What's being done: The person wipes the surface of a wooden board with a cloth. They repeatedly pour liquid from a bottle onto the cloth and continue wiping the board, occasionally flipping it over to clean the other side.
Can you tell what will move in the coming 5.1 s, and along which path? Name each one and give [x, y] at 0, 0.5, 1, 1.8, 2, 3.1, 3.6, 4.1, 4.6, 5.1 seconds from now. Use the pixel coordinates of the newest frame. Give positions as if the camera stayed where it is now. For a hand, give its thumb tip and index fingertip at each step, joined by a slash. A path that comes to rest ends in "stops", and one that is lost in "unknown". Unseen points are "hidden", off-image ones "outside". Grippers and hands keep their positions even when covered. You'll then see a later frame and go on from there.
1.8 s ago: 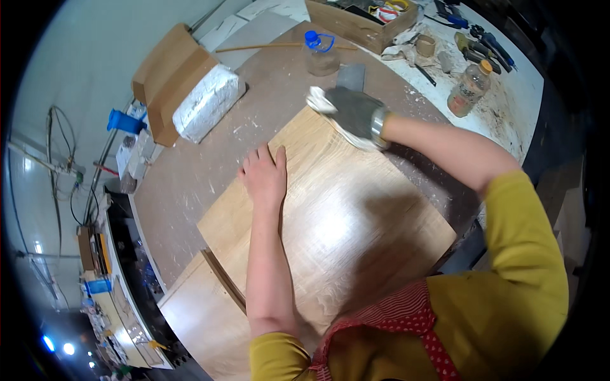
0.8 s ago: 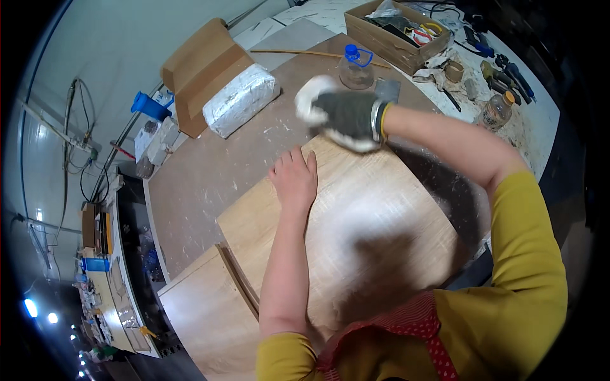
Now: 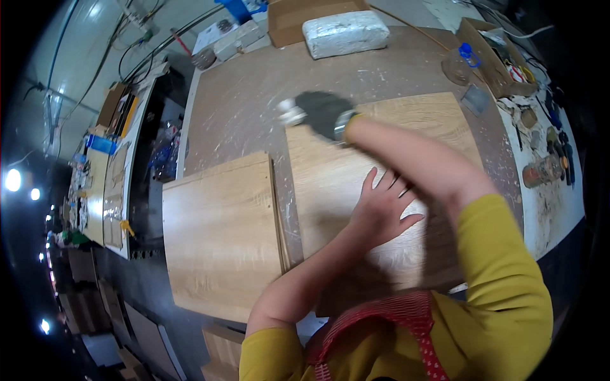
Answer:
white wiping cloth: [294, 114] [371, 85] [457, 84] [282, 157] [292, 302] [489, 248] [507, 243] [551, 205] [550, 222] [363, 267]
light wooden board: [381, 186] [381, 186] [381, 186] [381, 186] [381, 186] [388, 187] [388, 113] [422, 262] [403, 219] [405, 199]
left hand: [413, 218]/[417, 183] [421, 211]/[421, 179] [419, 210]/[419, 178] [430, 266]/[433, 241] [430, 270]/[427, 245] [382, 115]/[362, 102] outside [437, 356]/[443, 358] [405, 309]/[415, 288] [362, 193]/[354, 162]
right hand: [305, 118]/[299, 109] [377, 92]/[370, 85] [442, 73]/[439, 71] [294, 173]/[282, 171] [308, 284]/[296, 283] [485, 265]/[497, 253] [503, 258]/[513, 246] [544, 220]/[553, 204] [547, 234]/[558, 217] [375, 303]/[369, 286]

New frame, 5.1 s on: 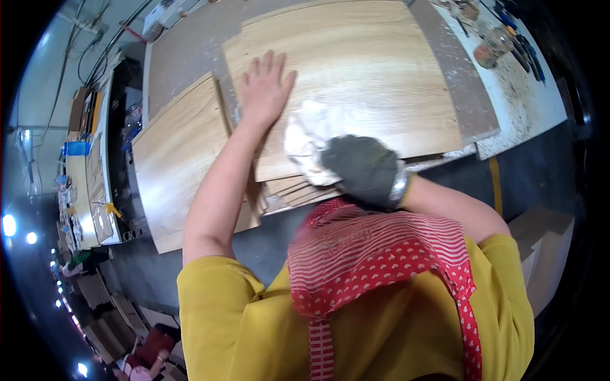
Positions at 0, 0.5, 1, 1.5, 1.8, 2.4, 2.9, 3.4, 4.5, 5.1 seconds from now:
white wiping cloth: [313, 141] [262, 159] [320, 146] [347, 143] [308, 151] [507, 130] [395, 12] outside outside outside
left hand: [294, 77]/[281, 55] [286, 83]/[282, 60] [281, 90]/[275, 66] [316, 82]/[313, 56] [315, 81]/[313, 57] [352, 65]/[348, 38] [374, 58]/[367, 34] unknown
right hand: [339, 181]/[326, 161] [297, 188]/[284, 179] [344, 181]/[333, 173] [358, 180]/[349, 161] [320, 190]/[319, 174] [511, 121]/[510, 109] [395, 24]/[391, 15] outside [334, 3]/outside outside

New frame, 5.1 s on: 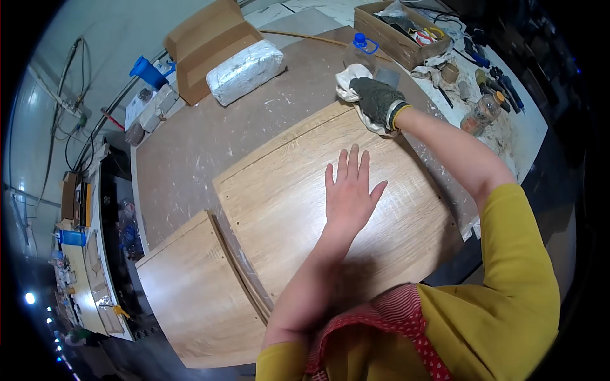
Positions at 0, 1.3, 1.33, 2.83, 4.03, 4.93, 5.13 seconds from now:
white wiping cloth: [353, 88] [213, 196] [209, 178] [465, 217] [446, 209] [386, 261] [330, 301]
light wooden board: [334, 200] [334, 200] [334, 200] [319, 209] [298, 244] [244, 286] [224, 298]
left hand: [381, 184]/[363, 153] [365, 197]/[353, 172] [364, 199]/[350, 175] [250, 238]/[231, 249] [233, 304]/[217, 299] [223, 335]/[200, 328] [199, 340]/[183, 336]
right hand: [354, 93]/[349, 88] [239, 228]/[230, 228] [236, 221]/[229, 220] [455, 220]/[448, 206] [417, 201]/[406, 191] [352, 260]/[356, 252] [300, 301]/[303, 295]

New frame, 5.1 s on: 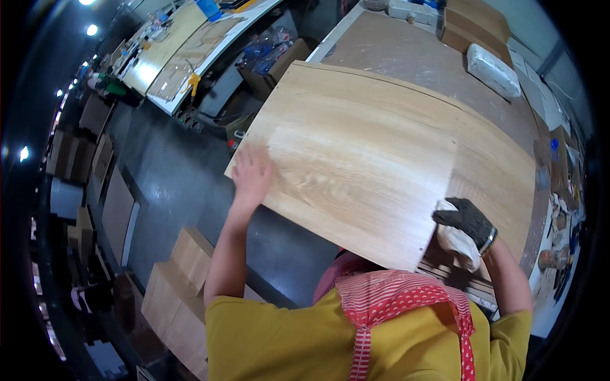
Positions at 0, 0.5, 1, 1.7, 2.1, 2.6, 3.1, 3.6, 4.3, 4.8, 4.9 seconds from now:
white wiping cloth: [456, 240] [505, 226] [500, 255] [435, 178] [458, 227] [504, 254] [496, 245] [484, 220] [525, 205] [533, 181] [537, 166]
light wooden board: [348, 162] [323, 142] [325, 144] [390, 126] stops
left hand: [272, 166]/[259, 148] [245, 138]/[238, 129] [267, 96]/[252, 96] [459, 144]/[466, 124] [459, 144]/[465, 126] [459, 132]/[467, 120] [494, 201]/[505, 185] [494, 189]/[503, 174] [490, 202]/[501, 182] [491, 220]/[505, 198] [492, 221]/[506, 199]
right hand: [440, 220]/[438, 220] [511, 204]/[505, 196] [508, 251]/[511, 243] [433, 201]/[433, 191] [440, 260]/[448, 245] [474, 256]/[479, 253] [473, 258]/[474, 255] [480, 237]/[492, 233] [512, 215]/[514, 210] [526, 184]/[527, 183] [534, 167]/[532, 165]

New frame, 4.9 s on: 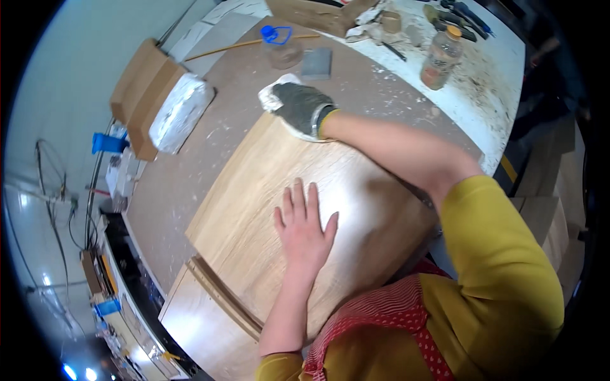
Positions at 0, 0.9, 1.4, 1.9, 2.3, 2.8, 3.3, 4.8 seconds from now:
white wiping cloth: [279, 98] [249, 128] [187, 216] [209, 255] [231, 295] [371, 139] [441, 173] [432, 190]
light wooden board: [305, 219] [305, 219] [305, 219] [305, 219] [305, 219] [305, 219] [294, 202] [316, 233]
left hand: [333, 218]/[310, 188] [344, 209]/[322, 182] [346, 195]/[338, 171] [340, 203]/[323, 177] [376, 272]/[368, 258] [221, 250]/[204, 238] [212, 158]/[203, 167] [313, 211]/[285, 191]
right hand: [279, 110]/[278, 107] [246, 148]/[244, 129] [196, 227]/[188, 225] [230, 270]/[228, 266] [255, 296]/[250, 294] [365, 142]/[354, 129] [440, 178]/[443, 164] [442, 207]/[428, 193]

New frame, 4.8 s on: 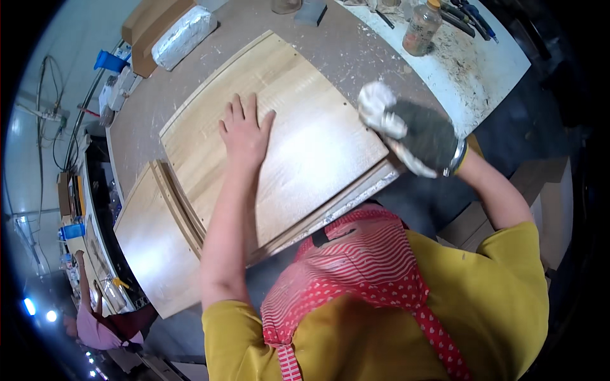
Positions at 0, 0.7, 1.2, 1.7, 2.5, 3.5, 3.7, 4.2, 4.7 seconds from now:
white wiping cloth: [384, 116] [307, 52] [275, 26] [314, 24] [215, 75] [188, 126] [171, 105] [176, 201] [208, 249]
light wooden board: [272, 143] [263, 131] stops
right hand: [393, 137]/[380, 118] [305, 54]/[304, 46] [272, 34]/[271, 34] [302, 16]/[306, 13] [237, 78]/[227, 73] [212, 132]/[208, 126] [175, 125]/[174, 123] [182, 193]/[179, 189] [215, 240]/[214, 239]

